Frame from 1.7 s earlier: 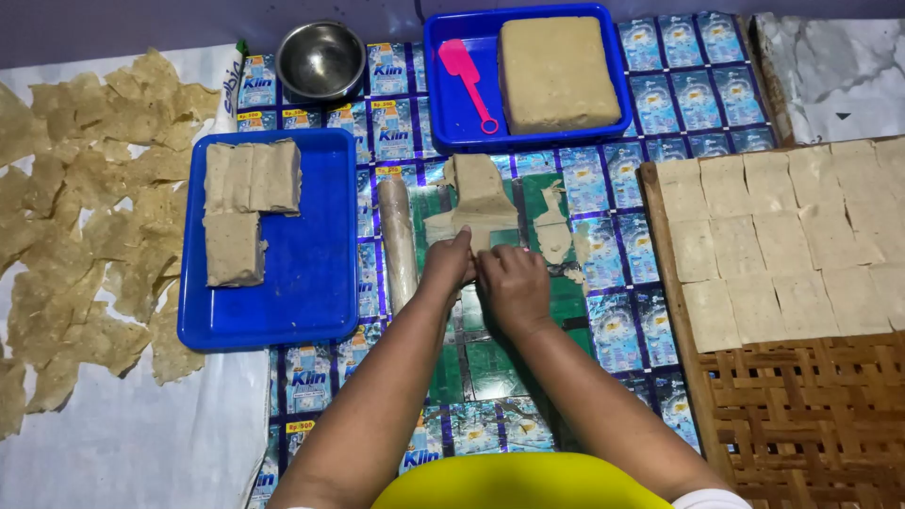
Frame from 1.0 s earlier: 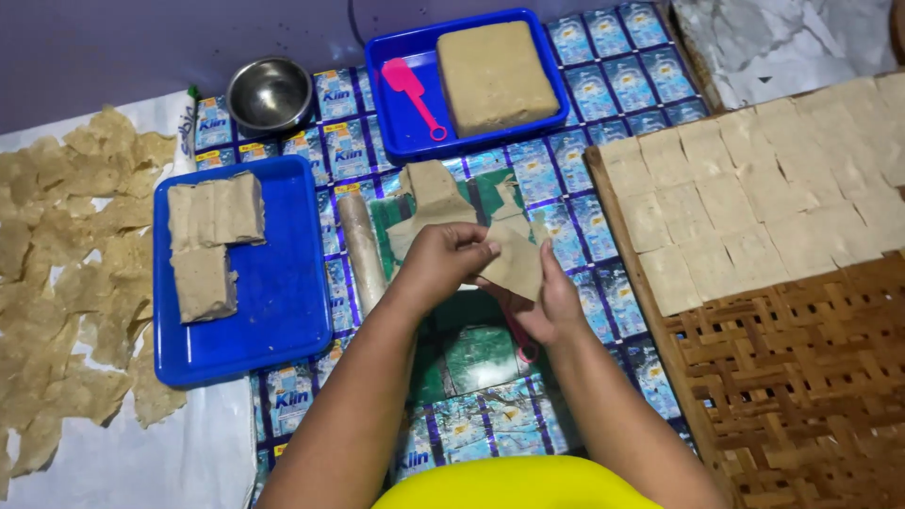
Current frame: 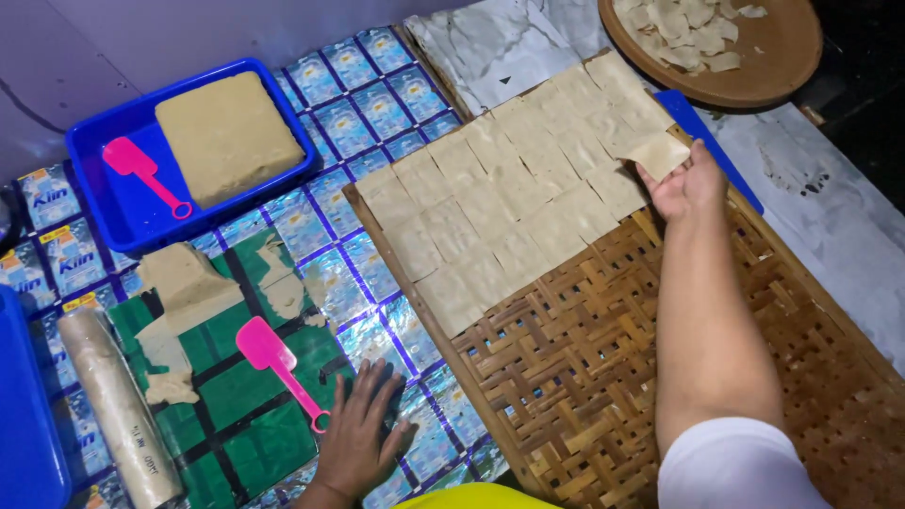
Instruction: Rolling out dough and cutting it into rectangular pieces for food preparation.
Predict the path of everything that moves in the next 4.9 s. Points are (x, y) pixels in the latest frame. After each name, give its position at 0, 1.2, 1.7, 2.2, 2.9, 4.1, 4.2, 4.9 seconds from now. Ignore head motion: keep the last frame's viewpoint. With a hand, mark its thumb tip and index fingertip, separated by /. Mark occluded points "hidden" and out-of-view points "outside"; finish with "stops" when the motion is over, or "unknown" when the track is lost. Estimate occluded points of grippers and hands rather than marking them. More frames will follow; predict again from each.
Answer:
pink plastic spatula: (281, 370) (281, 370) (281, 370) (275, 373) (223, 373) (366, 367) (384, 355) (304, 320)
rolling pin: (120, 407) (120, 407) (120, 407) (120, 407) (151, 402) (158, 400) (156, 398) (165, 401)
thin rectangular dough piece: (658, 153) (656, 170) (661, 171) hidden hidden hidden hidden hidden
crumpled dough scrap: (170, 386) (170, 386) (170, 386) (170, 386) (170, 386) (170, 386) (170, 386) (217, 352)
left hand: (408, 424)/(395, 375) (406, 424)/(396, 375) (415, 404)/(406, 359) (226, 446)/(156, 428) (211, 465)/(165, 444) (210, 453)/(177, 441) (210, 455)/(179, 442) (214, 457)/(184, 444)
right hand: (702, 142)/(675, 133) (693, 161)/(674, 163) (604, 222)/(599, 225) (309, 398)/(316, 370) (270, 366)/(272, 359) (354, 368)/(355, 367) (375, 353)/(376, 356) (328, 335)/(314, 323)

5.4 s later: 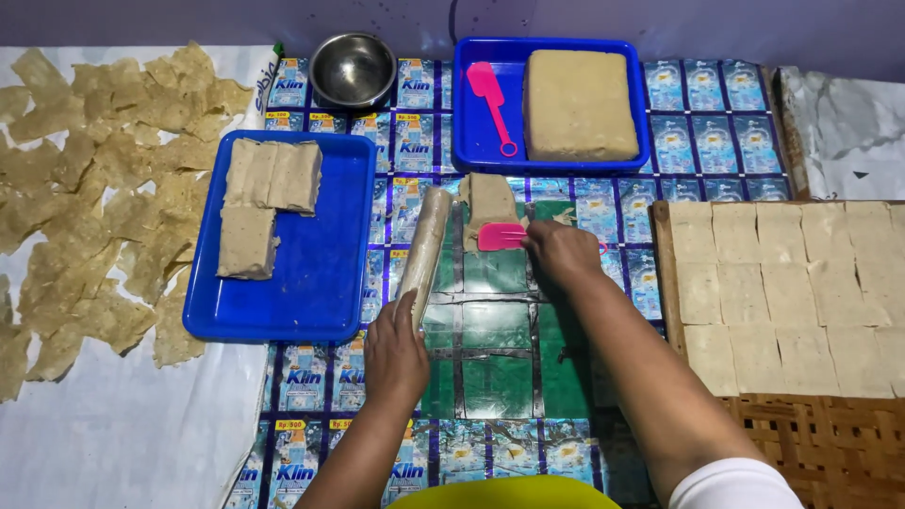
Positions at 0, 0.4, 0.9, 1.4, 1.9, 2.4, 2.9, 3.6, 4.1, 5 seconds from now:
pink plastic spatula: (523, 238) (560, 354) (538, 392) stops
rolling pin: (423, 262) (467, 282) (500, 230) (492, 213) (495, 230) (494, 229) (490, 253) (494, 299) (493, 238) (478, 288)
left hand: (420, 334)/(408, 296) (414, 343)/(404, 300) (449, 242)/(463, 208) (442, 179)/(438, 184) (446, 198)/(443, 201) (443, 184)/(442, 169) (444, 222)/(440, 184) (452, 302)/(440, 268) (448, 193)/(434, 163) (436, 283)/(423, 255)
right hand: (523, 242)/(533, 239) (557, 318)/(567, 309) (531, 237)/(551, 207) (535, 178)/(541, 185) (541, 200)/(547, 209) (537, 171)/(546, 139) (524, 219)/(532, 178) (524, 300)/(550, 257) (520, 177)/(531, 145) (514, 277)/(530, 238)

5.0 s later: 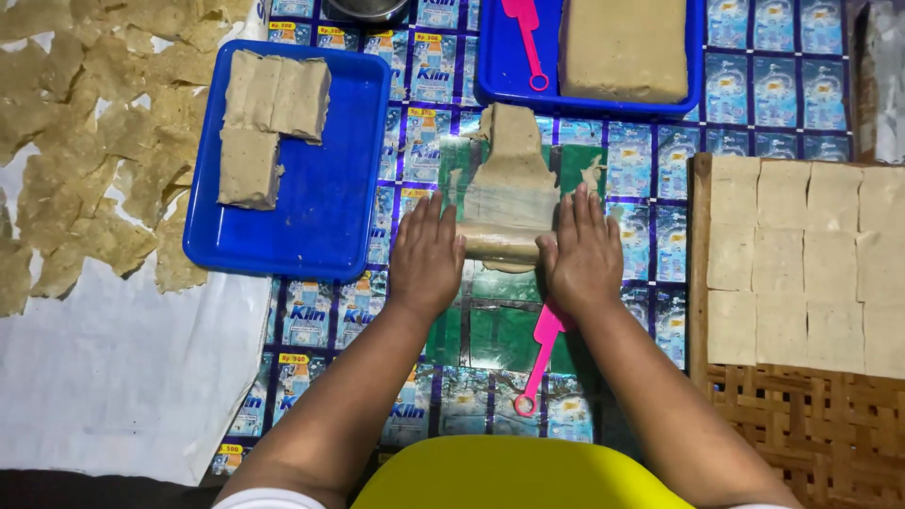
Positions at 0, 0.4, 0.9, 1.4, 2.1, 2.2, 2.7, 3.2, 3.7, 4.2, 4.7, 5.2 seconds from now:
pink plastic spatula: (540, 356) (540, 356) (540, 356) (540, 356) (558, 319) (556, 312) (643, 227) (638, 212) (603, 204) (567, 202) (578, 342) (576, 307)
rolling pin: (502, 247) (505, 251) (515, 188) (509, 248) (444, 211) (436, 209) (432, 206) (425, 208) stops
left hand: (460, 239)/(449, 207) (469, 247)/(449, 205) (477, 127)/(457, 91) (485, 250)/(472, 205) (439, 283)/(415, 243) (435, 283)/(422, 247) (432, 287)/(426, 261) (429, 286)/(422, 259) (428, 286)/(419, 259) (433, 287)/(424, 262) (432, 289)/(429, 264) (433, 290)/(430, 266)
right hand: (544, 240)/(567, 200) (542, 242)/(573, 199) (554, 114)/(578, 75) (546, 248)/(564, 207) (551, 342)/(578, 322) (558, 336)/(568, 321) (614, 237)/(610, 232) (599, 224)/(596, 217) (556, 219)/(559, 215) (515, 217)/(523, 207) (566, 315)/(582, 317) (567, 279)/(583, 280)

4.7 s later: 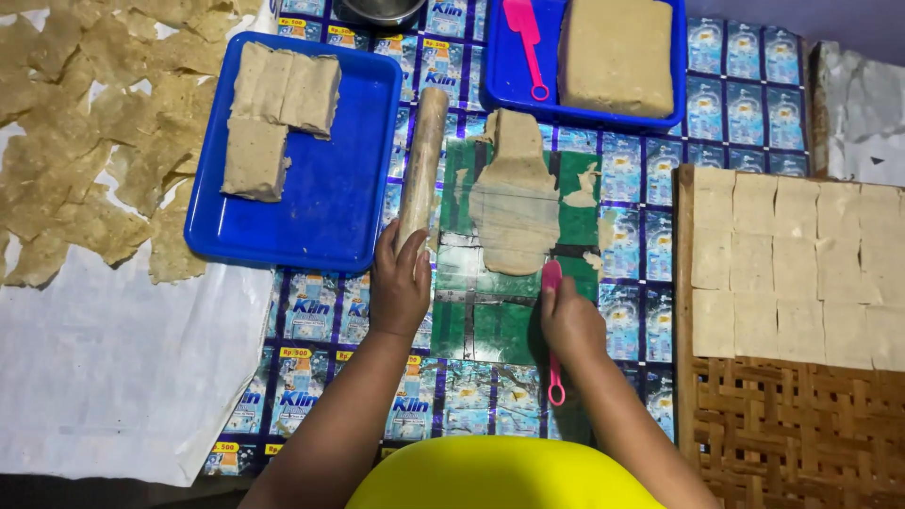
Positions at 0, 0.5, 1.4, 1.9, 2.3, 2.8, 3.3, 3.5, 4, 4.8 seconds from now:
pink plastic spatula: (553, 328) (552, 294) (494, 317) (494, 291) (504, 252) (628, 247) (598, 238) (579, 234) (510, 237) (481, 275)
right hand: (548, 288)/(561, 291) (548, 255)/(562, 257) (486, 277)/(500, 276) (486, 251)/(500, 250) (496, 213)/(510, 213) (582, 249)/(587, 234) (555, 240)/(552, 233) (535, 238)/(535, 233) (505, 239)/(506, 231) (478, 278)/(481, 270)

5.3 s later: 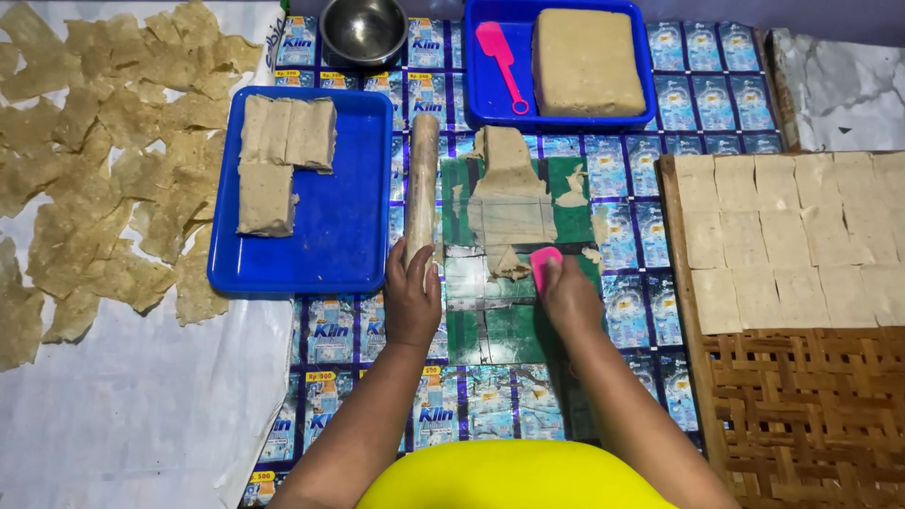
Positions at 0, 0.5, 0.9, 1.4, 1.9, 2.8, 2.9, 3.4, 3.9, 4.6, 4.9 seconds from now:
pink plastic spatula: (552, 283) (538, 220) (557, 164) (614, 267) (584, 224) (574, 243) (589, 235) (557, 260) (507, 247) (561, 267) (586, 276)
rolling pin: (423, 198) (422, 198) (423, 194) (419, 194) (417, 195) (416, 194) (416, 193) (432, 208) (456, 196) stops
thin rectangular dough piece: (512, 222) (512, 222) (512, 222) (512, 222) (512, 222) (512, 222) (512, 222) (512, 222) (509, 224) (546, 240) (602, 296)
dough offcut strip: (509, 263) (506, 180) (513, 146) (521, 145) stops
left hand: (435, 269)/(430, 248) (433, 269)/(429, 247) (432, 267)/(428, 245) (429, 267)/(425, 245) (426, 268)/(423, 246) (424, 266)/(422, 245) (424, 267)/(422, 246) (467, 269)/(466, 238) (463, 199)/(498, 210) (496, 180)/(535, 220) (558, 229)/(582, 268)
right hand: (551, 262)/(560, 269) (516, 181)/(526, 178) (538, 145)/(538, 150) (592, 260)/(578, 245) (573, 217)/(564, 211) (567, 243)/(580, 240) (582, 230)/(594, 228) (554, 246)/(561, 253) (514, 266)/(521, 260) (594, 242)/(556, 245) (660, 288)/(615, 283)

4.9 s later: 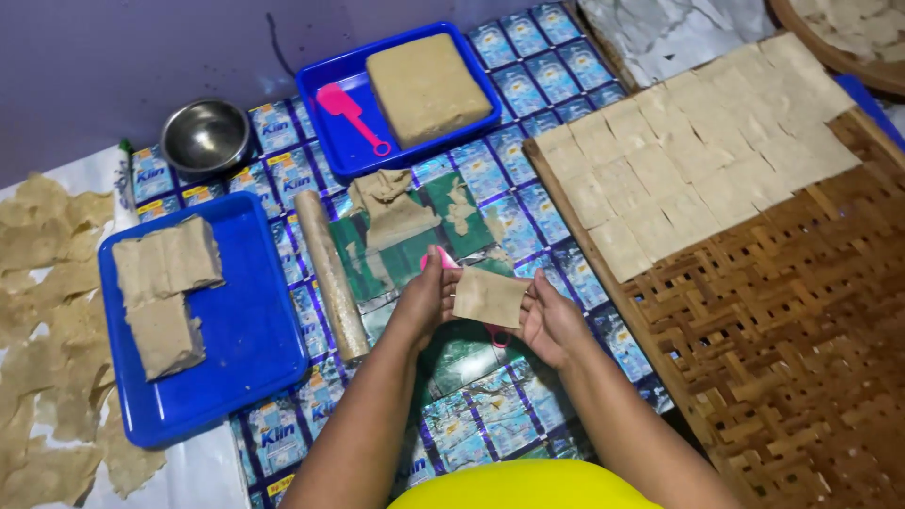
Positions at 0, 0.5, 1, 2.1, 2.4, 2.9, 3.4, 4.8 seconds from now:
rolling pin: (331, 276) (331, 276) (331, 276) (331, 276) (331, 276) (331, 276) (331, 276) (416, 181)
thin rectangular dough piece: (489, 298) (665, 321) (902, 220) (882, 164) (880, 163) (893, 157) hidden hidden
left hand: (431, 250)/(472, 276) (606, 280)/(625, 303) (695, 350)/(678, 349) (691, 362)/(675, 353) (690, 359)/(672, 353) (684, 345)/(678, 349) (451, 308)/(448, 299) (400, 207)/(374, 182)
right hand: (543, 270)/(504, 279) (722, 307)/(673, 307) outside outside/(900, 155) outside/(900, 161) (819, 216)/(819, 213) (495, 317)/(513, 295) (445, 141)/(462, 143)

